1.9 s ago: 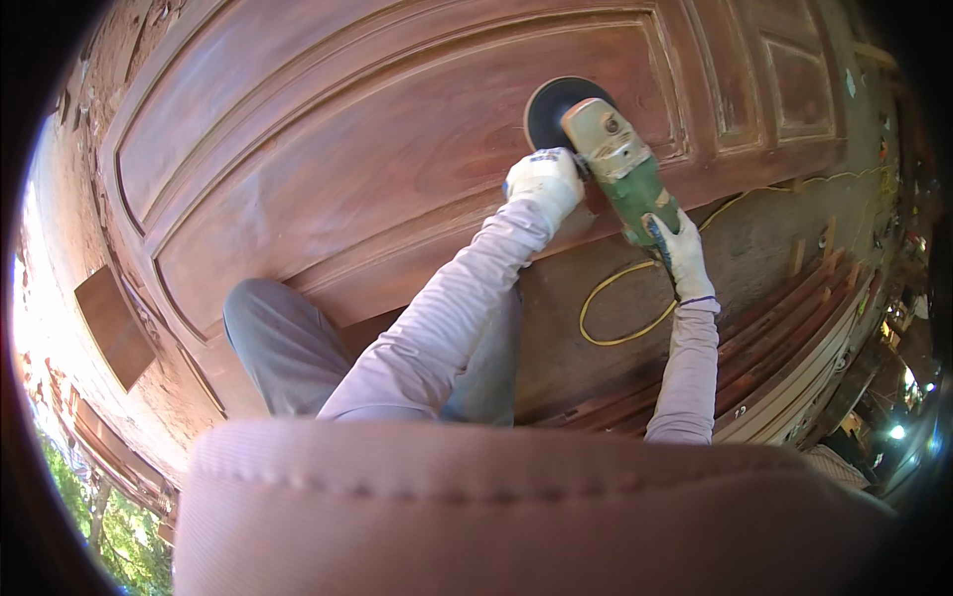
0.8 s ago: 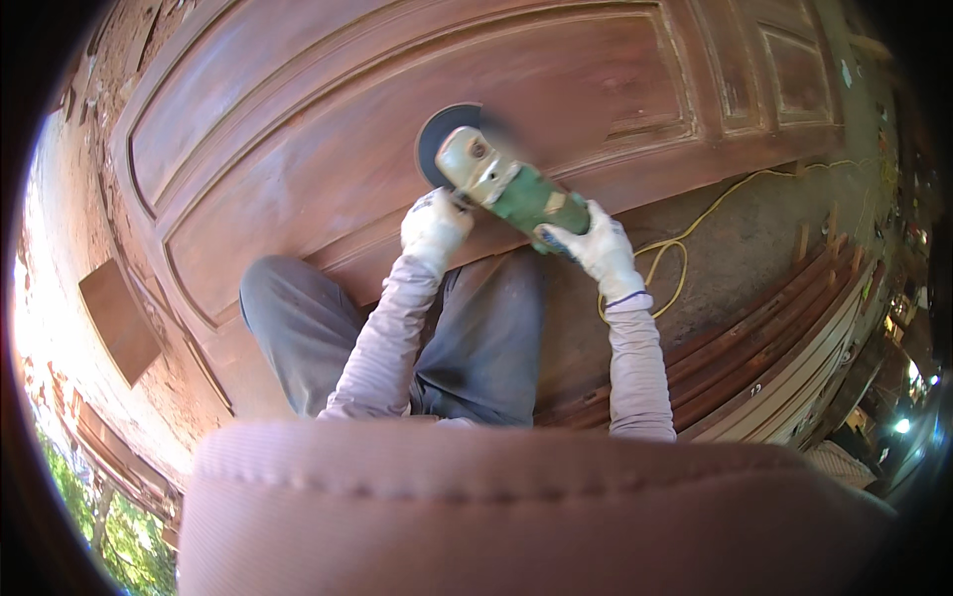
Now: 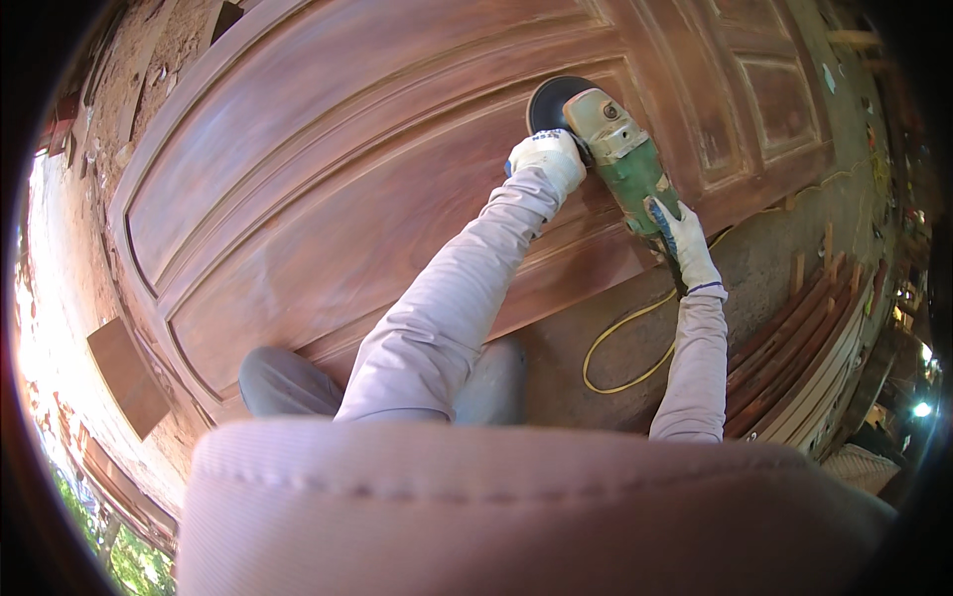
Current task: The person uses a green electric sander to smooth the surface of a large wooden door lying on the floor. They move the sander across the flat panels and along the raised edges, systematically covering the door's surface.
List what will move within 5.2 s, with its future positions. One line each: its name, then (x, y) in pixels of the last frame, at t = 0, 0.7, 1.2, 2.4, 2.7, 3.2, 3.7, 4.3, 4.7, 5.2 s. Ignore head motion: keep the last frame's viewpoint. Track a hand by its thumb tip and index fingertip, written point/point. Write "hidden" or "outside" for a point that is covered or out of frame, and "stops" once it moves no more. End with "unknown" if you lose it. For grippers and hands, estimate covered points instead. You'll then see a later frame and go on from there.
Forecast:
green electric disc sander: (618, 150) (641, 136) (648, 149) (591, 143) (662, 138) (685, 138) (648, 178) (449, 176) (365, 216) (483, 179)
left hand: (571, 163)/(562, 161) (596, 148)/(589, 142) (605, 156)/(598, 155) (553, 163)/(542, 169) (625, 150)/(618, 152) (647, 151)/(638, 149) (610, 204)/(600, 201) (420, 228)/(418, 224) (352, 274)/(354, 267) (454, 235)/(456, 229)
right hand: (648, 200)/(649, 199) (670, 186)/(666, 193) (674, 196)/(670, 199) (636, 196)/(654, 179) (695, 188)/(691, 185) (715, 182)/(711, 185) (685, 226)/(682, 222) (511, 201)/(531, 180) (417, 223)/(433, 195) (550, 193)/(553, 170)

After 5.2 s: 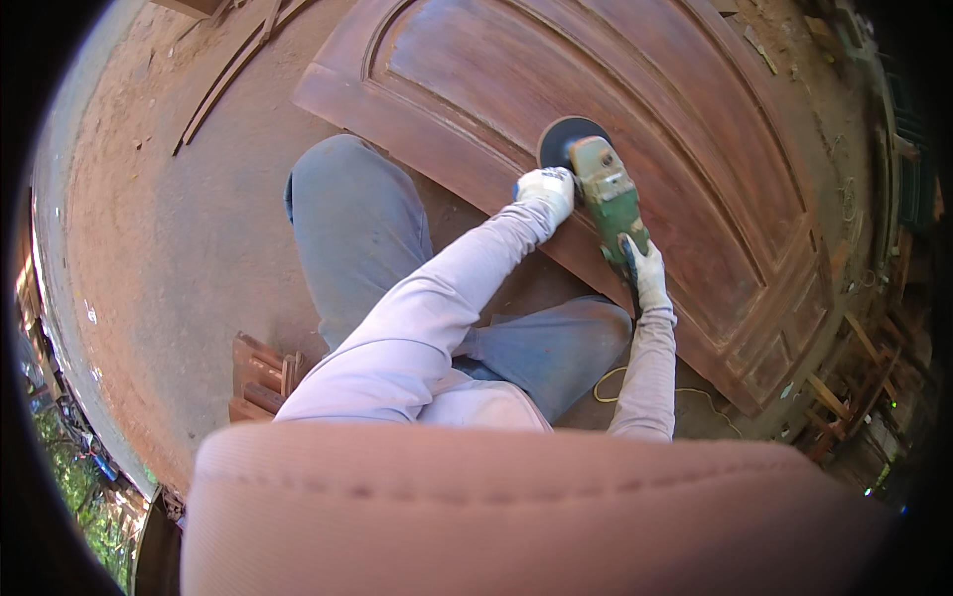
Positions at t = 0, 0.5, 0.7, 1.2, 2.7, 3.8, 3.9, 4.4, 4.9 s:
green electric disc sander: (606, 191) (631, 206) (597, 158) (488, 66) (515, 100) (496, 56) (490, 38) (521, 64) (559, 105)
left hand: (562, 191)/(560, 190) (589, 197)/(589, 196) (554, 162)/(552, 160) (447, 90)/(441, 90) (468, 115)/(466, 117) (447, 76)/(447, 76) (442, 60)/(443, 60) (476, 70)/(479, 73) (520, 96)/(525, 101)
right hand: (622, 237)/(627, 232) (640, 249)/(636, 250) (615, 205)/(616, 210) (525, 102)/(541, 105) (548, 147)/(558, 143) (530, 97)/(544, 107) (522, 77)/(537, 92) (542, 99)/(548, 113) (567, 138)/(566, 156)

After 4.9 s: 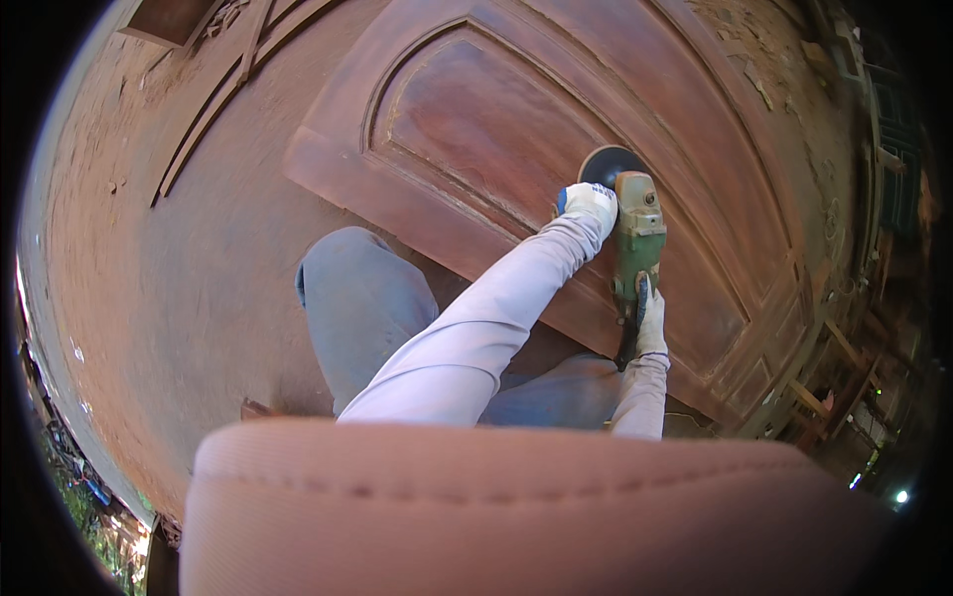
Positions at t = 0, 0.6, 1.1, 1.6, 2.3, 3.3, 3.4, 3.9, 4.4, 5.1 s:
green electric disc sander: (639, 228) (565, 159) (647, 244) (652, 294) (619, 263) (628, 269) (608, 254) (661, 315) (664, 314) (557, 232)
left hand: (600, 212)/(600, 214) (522, 154)/(511, 150) (614, 230)/(608, 225) (624, 273)/(622, 270) (589, 259)/(576, 255) (598, 267)/(587, 261) (582, 259)/(570, 255) (638, 308)/(632, 304) (637, 304)/(633, 299) (520, 237)/(507, 230)
right hand: (642, 272)/(631, 280) (579, 212)/(580, 219) (648, 288)/(638, 290) (647, 332)/(635, 330) (626, 312)/(627, 303) (634, 318)/(630, 310) (621, 308)/(624, 302) (658, 352)/(652, 348) (660, 350)/(651, 347) (586, 285)/(598, 274)

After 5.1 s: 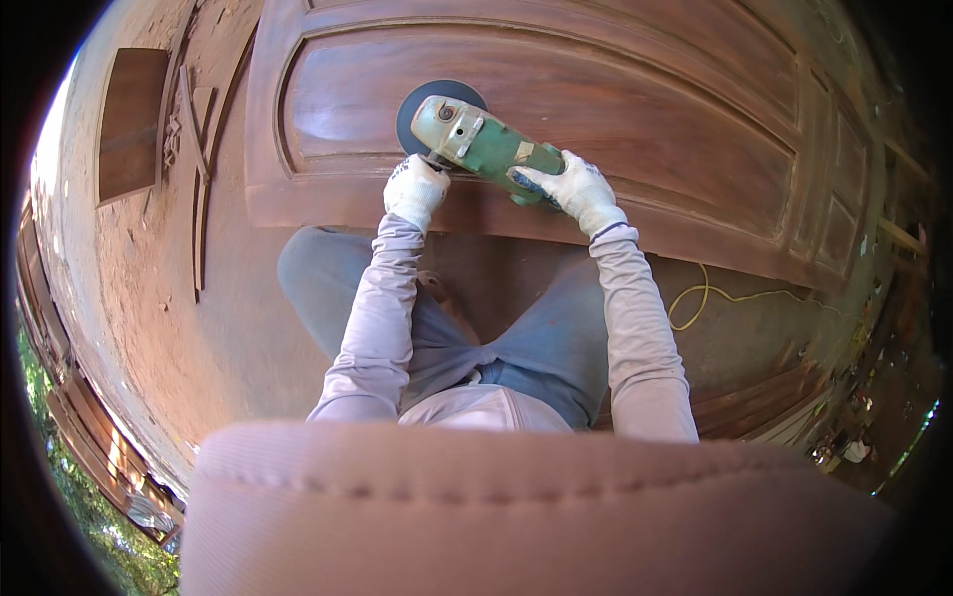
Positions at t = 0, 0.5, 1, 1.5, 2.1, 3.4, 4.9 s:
green electric disc sander: (475, 142) (612, 167) (673, 170) (615, 153) (666, 167) (671, 178) (636, 165)
left hand: (444, 167)/(435, 168) (576, 180)/(567, 180) (629, 170)/(625, 165) (581, 164)/(569, 167) (627, 172)/(624, 170) (631, 181)/(628, 180) (601, 178)/(593, 180)
right hand: (523, 175)/(551, 160) (641, 213)/(645, 206) (686, 214)/(676, 222) (647, 201)/(649, 194) (683, 213)/(678, 215) (688, 220)/(682, 221) (665, 207)/(666, 200)

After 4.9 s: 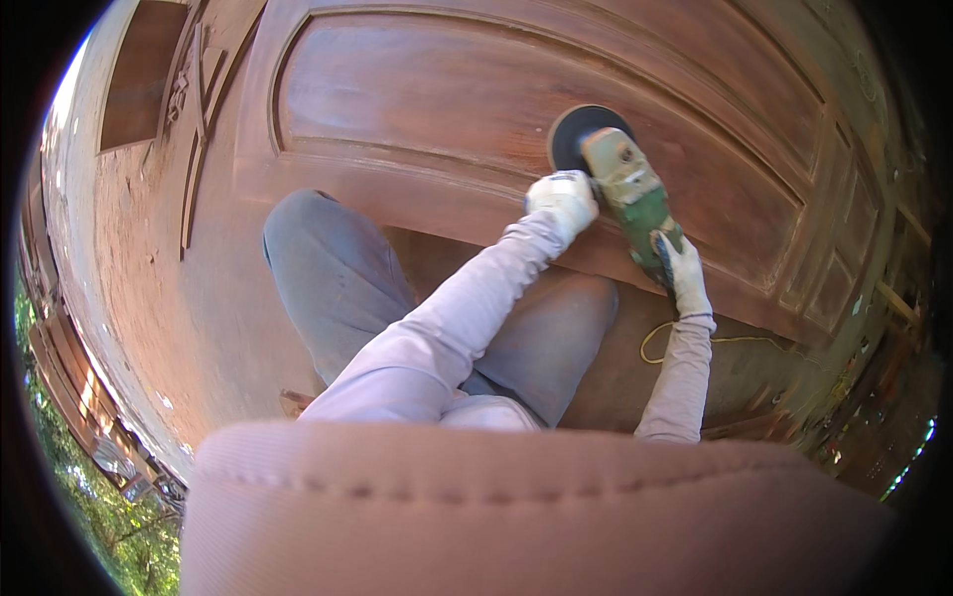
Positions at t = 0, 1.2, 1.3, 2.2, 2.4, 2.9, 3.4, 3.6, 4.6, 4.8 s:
green electric disc sander: (628, 186) (633, 202) (637, 201) (524, 150) (457, 120) (367, 103) (460, 137) (429, 170) (332, 180) (345, 185)
left hand: (588, 195)/(580, 195) (586, 209)/(585, 205) (589, 206)/(588, 202) (472, 172)/(471, 172) (414, 154)/(418, 152) (341, 145)/(346, 144) (412, 164)/(419, 157) (383, 198)/(388, 190) (316, 207)/(316, 211) (326, 213)/(326, 214)
right hand: (653, 235)/(656, 227) (652, 246)/(651, 243) (654, 245)/(652, 245) (557, 191)/(564, 189) (496, 155)/(512, 151) (416, 122)/(443, 118) (497, 192)/(509, 187) (470, 230)/(486, 212) (351, 225)/(396, 190) (359, 228)/(404, 196)

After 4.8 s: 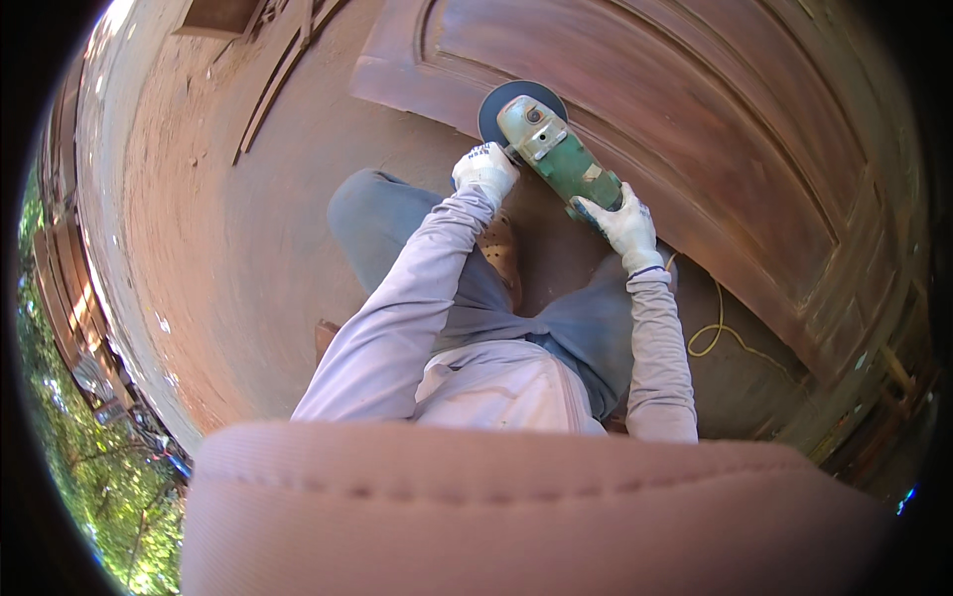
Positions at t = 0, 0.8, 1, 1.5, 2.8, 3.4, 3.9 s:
green electric disc sander: (549, 148) (557, 157) (563, 156) (553, 136) (634, 203) (628, 200) (594, 171)
left hand: (509, 164)/(500, 164) (520, 170)/(512, 167) (527, 172)/(514, 162) (513, 151)/(511, 148) (599, 211)/(596, 209) (597, 203)/(593, 200) (560, 176)/(548, 173)
right hand: (578, 202)/(611, 184) (577, 207)/(601, 197) (584, 209)/(606, 201) (580, 183)/(599, 173) (647, 246)/(660, 234) (638, 242)/(649, 230) (618, 213)/(635, 198)

